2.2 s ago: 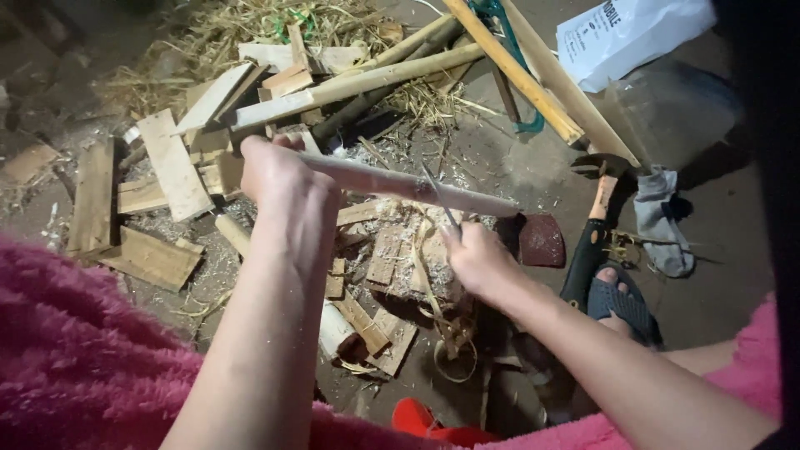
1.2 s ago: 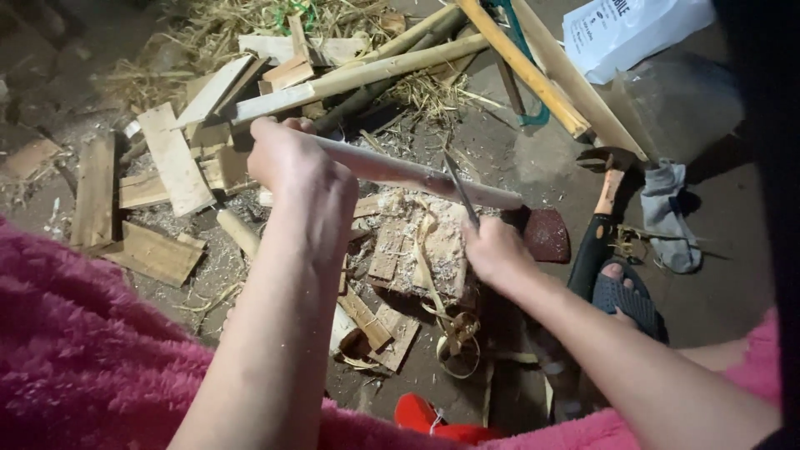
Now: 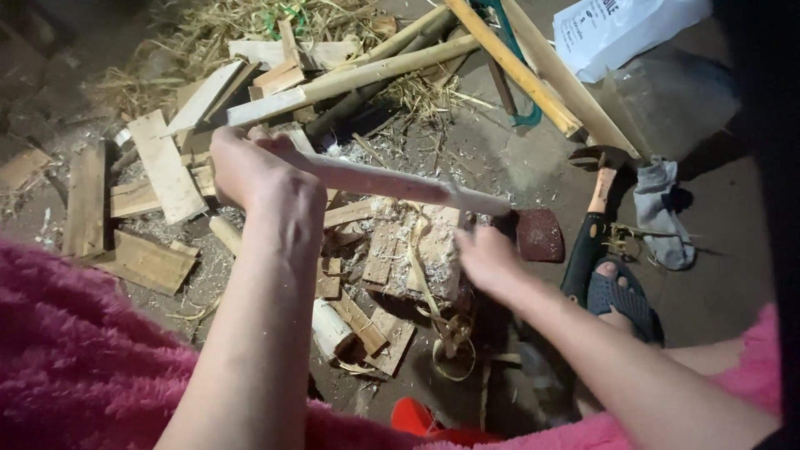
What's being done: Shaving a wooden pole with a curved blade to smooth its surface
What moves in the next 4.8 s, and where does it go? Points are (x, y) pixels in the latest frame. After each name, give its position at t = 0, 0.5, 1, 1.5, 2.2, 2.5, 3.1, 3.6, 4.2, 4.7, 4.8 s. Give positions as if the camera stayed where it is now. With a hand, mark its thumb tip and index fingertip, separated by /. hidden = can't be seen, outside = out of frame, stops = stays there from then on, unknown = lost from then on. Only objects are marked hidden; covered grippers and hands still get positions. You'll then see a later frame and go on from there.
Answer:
dark curved blade with long handle: (465, 222) (459, 227) (464, 226) (462, 222) (391, 221) (420, 216) (428, 218) (414, 214) (407, 212) (418, 218) (416, 215)
left hand: (239, 133)/(226, 154) (218, 127)/(215, 111) (193, 104)/(204, 104) (192, 121)/(205, 108) (199, 137)/(220, 133) (198, 133)/(225, 132) (194, 149)/(242, 145) (174, 145)/(232, 143) (177, 128)/(239, 133) (196, 126)/(252, 129) (198, 131)/(247, 129)
right hand: (452, 239)/(461, 262) (456, 238)/(453, 263) (451, 243)/(455, 260) (448, 229)/(454, 252) (393, 226)/(394, 252) (408, 227)/(405, 270) (417, 218)/(413, 242) (405, 217)/(399, 212) (394, 212)/(400, 248) (398, 220)/(401, 247) (408, 215)/(404, 212)

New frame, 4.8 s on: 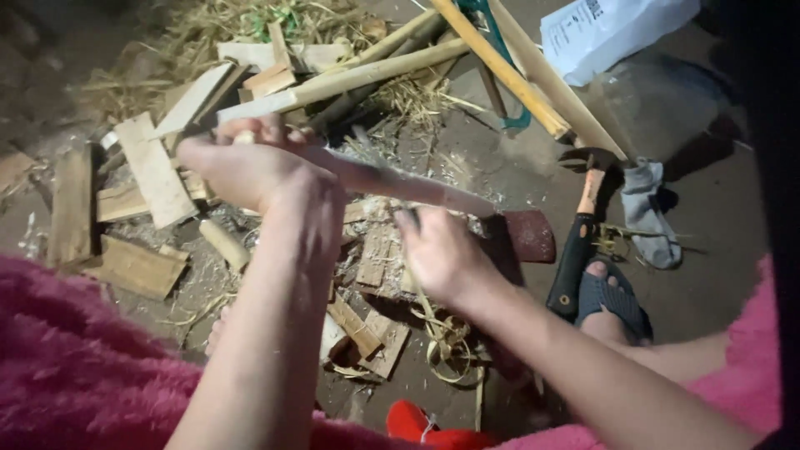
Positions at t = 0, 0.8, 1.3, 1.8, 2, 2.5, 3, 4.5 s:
dark curved blade with long handle: (412, 215) (426, 207) (415, 208) (428, 208) (450, 211) (463, 215) (424, 217) (415, 212)
left hand: (191, 131)/(242, 129) (210, 124)/(248, 120) (212, 110)/(253, 120) (210, 109)/(258, 124) (218, 117)/(266, 132) (219, 115)/(261, 125) (202, 111)/(249, 128) (209, 110)/(261, 131)
right hand: (404, 215)/(400, 212) (418, 210)/(414, 242) (403, 204)/(405, 241) (413, 215)/(408, 243) (434, 211)/(434, 246) (449, 219)/(450, 252) (400, 222)/(411, 268) (409, 213)/(400, 224)

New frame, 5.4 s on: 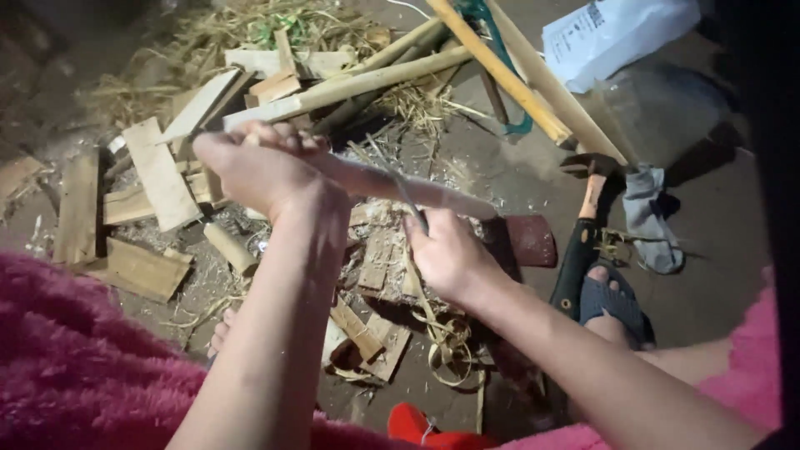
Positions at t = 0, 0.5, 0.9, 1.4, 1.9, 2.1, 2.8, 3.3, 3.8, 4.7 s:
pale peeled wooden pole: (372, 181) (379, 180) (382, 180) (384, 175) (375, 177) (387, 176) (374, 174) (368, 172) (372, 176) (352, 162)
dark curved blade with long handle: (420, 219) (423, 213) (427, 212) (392, 212) (442, 195) (392, 217) (420, 216) (414, 215) (429, 207) (431, 217)
left hand: (212, 121)/(251, 133) (216, 118)/(277, 132) (208, 122)/(277, 132) (200, 105)/(257, 121) (227, 128)/(271, 138) (226, 108)/(269, 117) (218, 111)/(272, 117) (212, 119)/(261, 119) (210, 121)/(262, 131) (200, 112)/(243, 125)
right hand: (407, 223)/(404, 236) (419, 223)/(412, 225) (415, 219)/(413, 229) (394, 236)/(385, 247) (424, 204)/(435, 240) (399, 236)/(395, 241) (422, 226)/(401, 242) (409, 228)/(406, 241) (419, 218)/(413, 233) (416, 226)/(423, 259)

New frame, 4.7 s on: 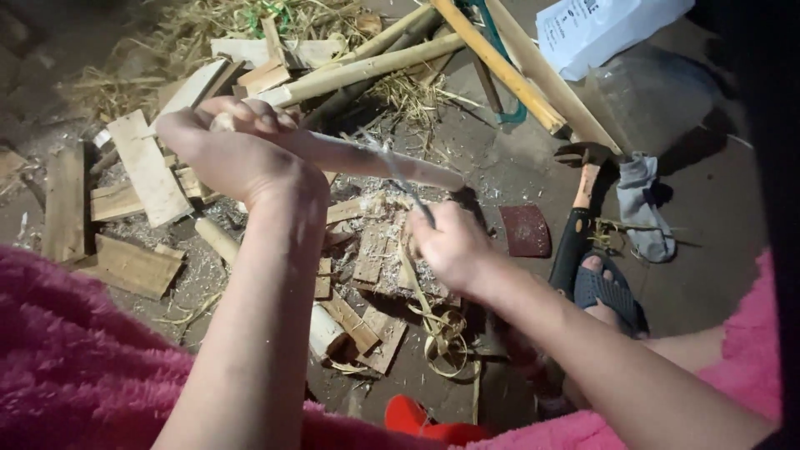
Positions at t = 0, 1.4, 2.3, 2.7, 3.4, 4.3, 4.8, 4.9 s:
pale peeled wooden pole: (344, 156) (347, 165) (344, 166) (337, 167) (358, 165) stops
dark curved blade with long handle: (425, 212) (429, 217) (450, 216) (462, 222) (453, 214) (451, 208) (439, 215) (451, 208)
left hand: (182, 104)/(229, 118) (193, 101)/(233, 121) (185, 117)/(221, 121) (190, 120)/(212, 125) (233, 152)/(251, 143) (254, 167)/(253, 148) (248, 168)/(241, 152) (252, 167)/(243, 149)
right hand: (410, 221)/(417, 256) (416, 219)/(418, 250) (443, 217)/(444, 246) (448, 184)/(440, 211) (443, 174)/(435, 203) (443, 173)/(433, 203) (427, 178)/(421, 213) (442, 174)/(433, 205)

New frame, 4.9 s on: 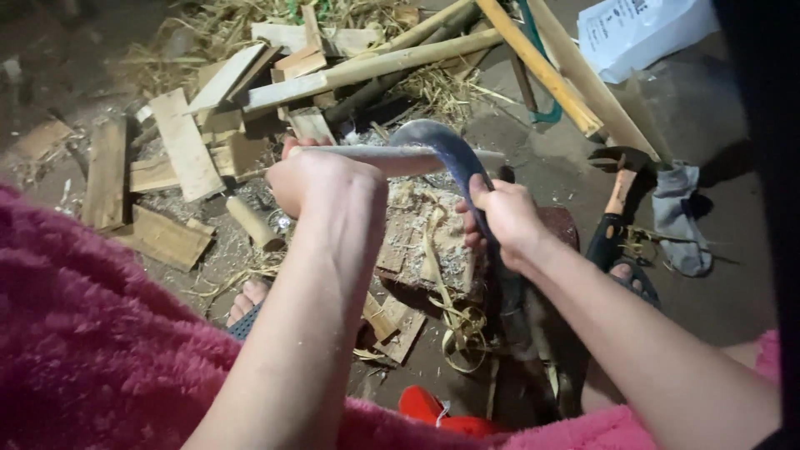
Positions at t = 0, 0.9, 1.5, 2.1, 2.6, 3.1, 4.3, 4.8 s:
pale peeled wooden pole: (396, 160) (397, 160) (398, 159) (396, 164) (396, 161) (398, 164) (411, 147) (420, 164)
dark curved blade with long handle: (478, 206) (480, 209) (481, 212) (473, 213) (477, 212) (478, 209) (478, 175) (486, 177)
left hand: (288, 154)/(280, 136) (292, 156)/(281, 137) (284, 155)/(283, 133) (267, 157)/(290, 140) (265, 165)/(297, 151) (256, 160)/(312, 159) (363, 117)/(360, 140) (373, 147)/(380, 170)
right hand: (471, 172)/(459, 203) (477, 174)/(465, 203) (479, 175)/(464, 210) (467, 178)/(458, 214) (471, 173)/(464, 207) (473, 179)/(464, 217) (462, 161)/(470, 138) (470, 165)/(479, 144)

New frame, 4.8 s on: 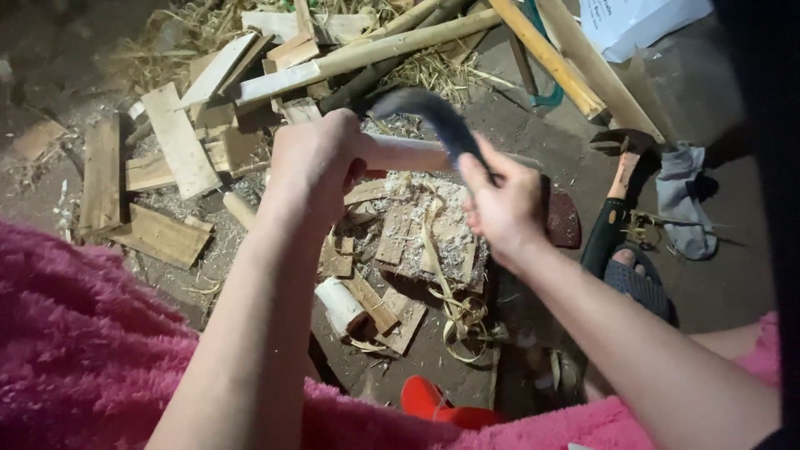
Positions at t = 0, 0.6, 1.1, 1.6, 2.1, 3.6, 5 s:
pale peeled wooden pole: (410, 154) (412, 151) (416, 149) (418, 149) (420, 147) (421, 148) (412, 135)
dark curved blade with long handle: (481, 165) (500, 151) (477, 151) (498, 148) (482, 151) (499, 146) (489, 139)
left hand: (360, 137)/(369, 161) (357, 116)/(348, 145) (352, 111)/(350, 141) (355, 110)/(361, 142) (348, 107)/(352, 127) (352, 98)/(354, 129) (348, 84)/(350, 99)
right hand: (464, 153)/(473, 131) (493, 145)/(505, 120) (458, 138)/(469, 110) (483, 142)/(495, 119) (462, 144)/(475, 120) (483, 144)/(499, 116) (477, 141)/(488, 102)

